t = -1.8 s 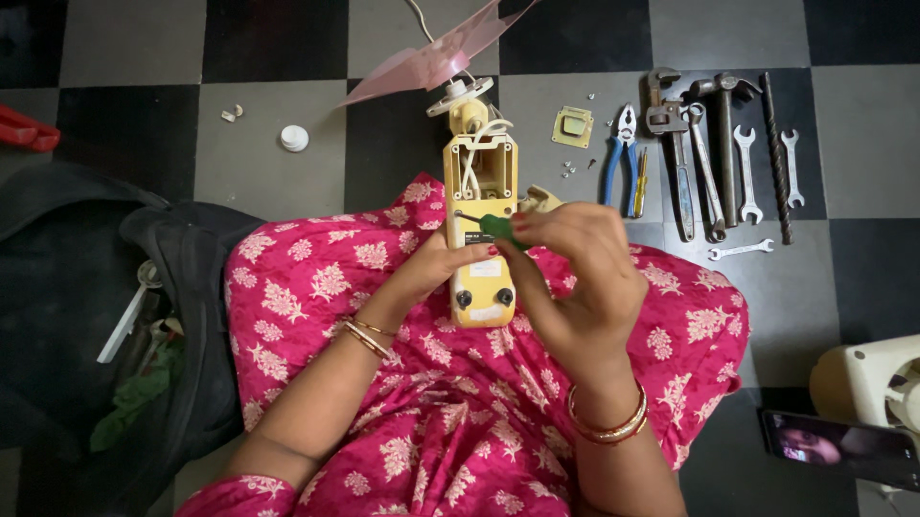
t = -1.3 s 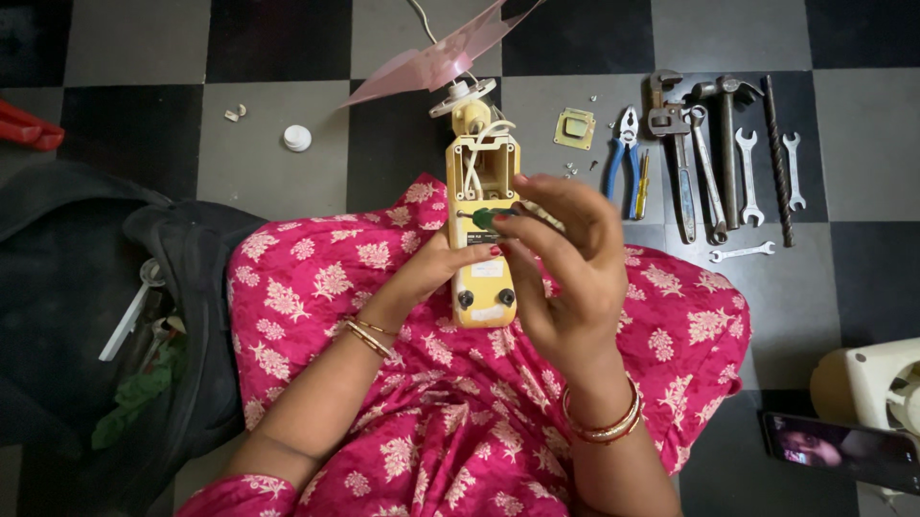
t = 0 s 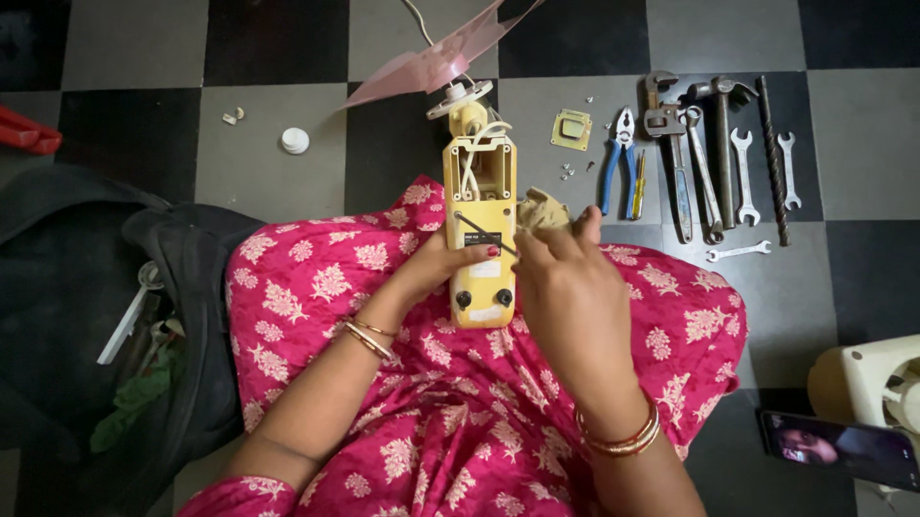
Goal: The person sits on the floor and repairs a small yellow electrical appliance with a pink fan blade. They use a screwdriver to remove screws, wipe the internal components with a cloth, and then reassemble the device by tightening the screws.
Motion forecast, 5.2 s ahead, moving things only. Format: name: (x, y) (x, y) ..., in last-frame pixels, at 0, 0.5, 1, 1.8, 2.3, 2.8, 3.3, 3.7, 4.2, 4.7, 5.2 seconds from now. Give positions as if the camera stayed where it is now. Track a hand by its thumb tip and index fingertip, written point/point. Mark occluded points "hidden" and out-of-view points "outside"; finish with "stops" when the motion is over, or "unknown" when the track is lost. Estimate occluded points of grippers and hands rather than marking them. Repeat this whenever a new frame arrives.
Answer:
green-handled screwdriver: (503, 247) (541, 227) (522, 253) (516, 249) (518, 249) (641, 158) (659, 186) (657, 192) stops
small yellow screwdriver: (638, 182) (638, 182) (638, 182) (638, 182) (638, 182) (638, 182) (638, 182) (638, 182) (661, 118) (490, 205) (481, 206)
left hand: (487, 251)/(494, 231) (488, 247)/(435, 193) (428, 217)/(430, 211) (440, 221)/(430, 220) (437, 216)/(438, 213) (477, 258)/(479, 220) (480, 259)/(479, 217) (484, 256)/(481, 217) (488, 255)/(482, 210) stops
right hand: (522, 261)/(518, 238) (547, 240)/(542, 225) (495, 249)/(515, 218) (494, 255)/(489, 245) (496, 252)/(489, 243) (627, 156)/(634, 142) (662, 191)/(680, 185) (655, 195)/(673, 190) (665, 133)/(666, 131) (505, 215)/(500, 197) (492, 228)/(466, 210)

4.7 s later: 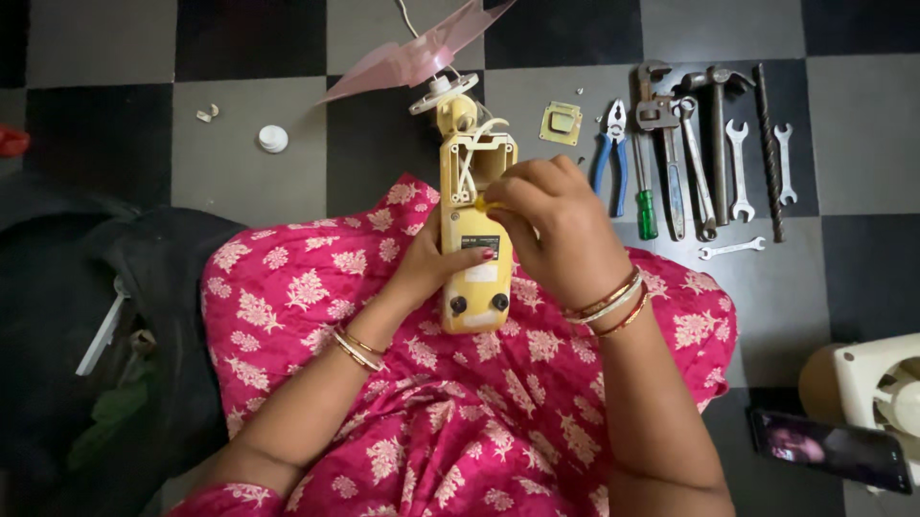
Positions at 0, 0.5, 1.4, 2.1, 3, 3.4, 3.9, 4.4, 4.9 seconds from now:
small yellow screwdriver: (482, 205) (472, 206) (456, 206) (469, 205) (463, 260) (454, 270) (428, 275) (428, 270) (403, 249)
left hand: (487, 254)/(473, 202) (483, 257)/(472, 205) (483, 255)/(473, 212) (487, 256)/(476, 203) (468, 275)/(465, 211) (434, 229)/(428, 191) (421, 218)/(429, 202) (425, 234)/(433, 215) (399, 263)/(396, 232)
right hand: (497, 215)/(491, 196) (484, 228)/(456, 210) (473, 191)/(458, 185) (473, 201)/(489, 190) (458, 279)/(469, 258) (448, 275)/(457, 259) (420, 279)/(432, 265) (430, 270)/(436, 260) (429, 252)/(419, 253)

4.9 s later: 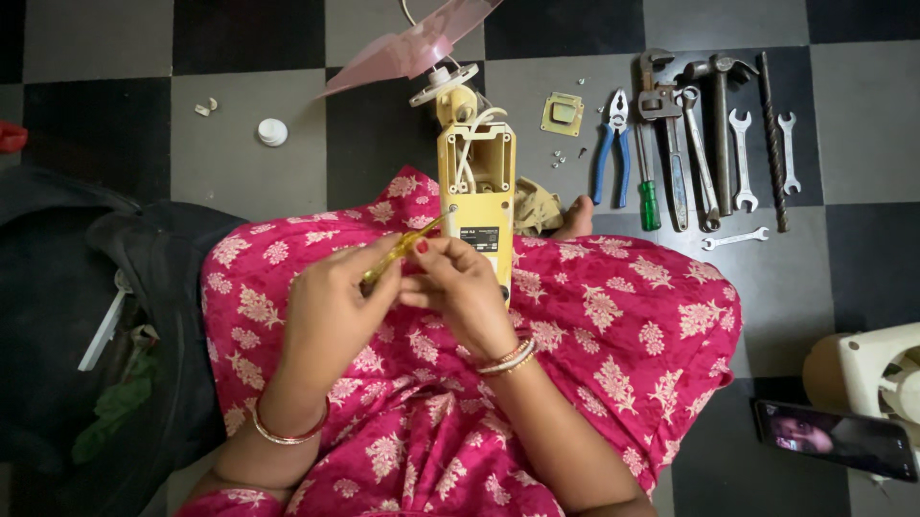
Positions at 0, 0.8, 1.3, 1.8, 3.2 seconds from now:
small yellow screwdriver: (401, 248) (394, 232) (381, 233) (390, 238) (402, 241)
left hand: (397, 264)/(394, 231) (382, 248)/(392, 227) (371, 243)/(382, 222) (382, 257)/(380, 233) (392, 268)/(396, 239)
right hand: (429, 250)/(417, 251) (464, 229)/(487, 181) (459, 232)/(481, 182) stops

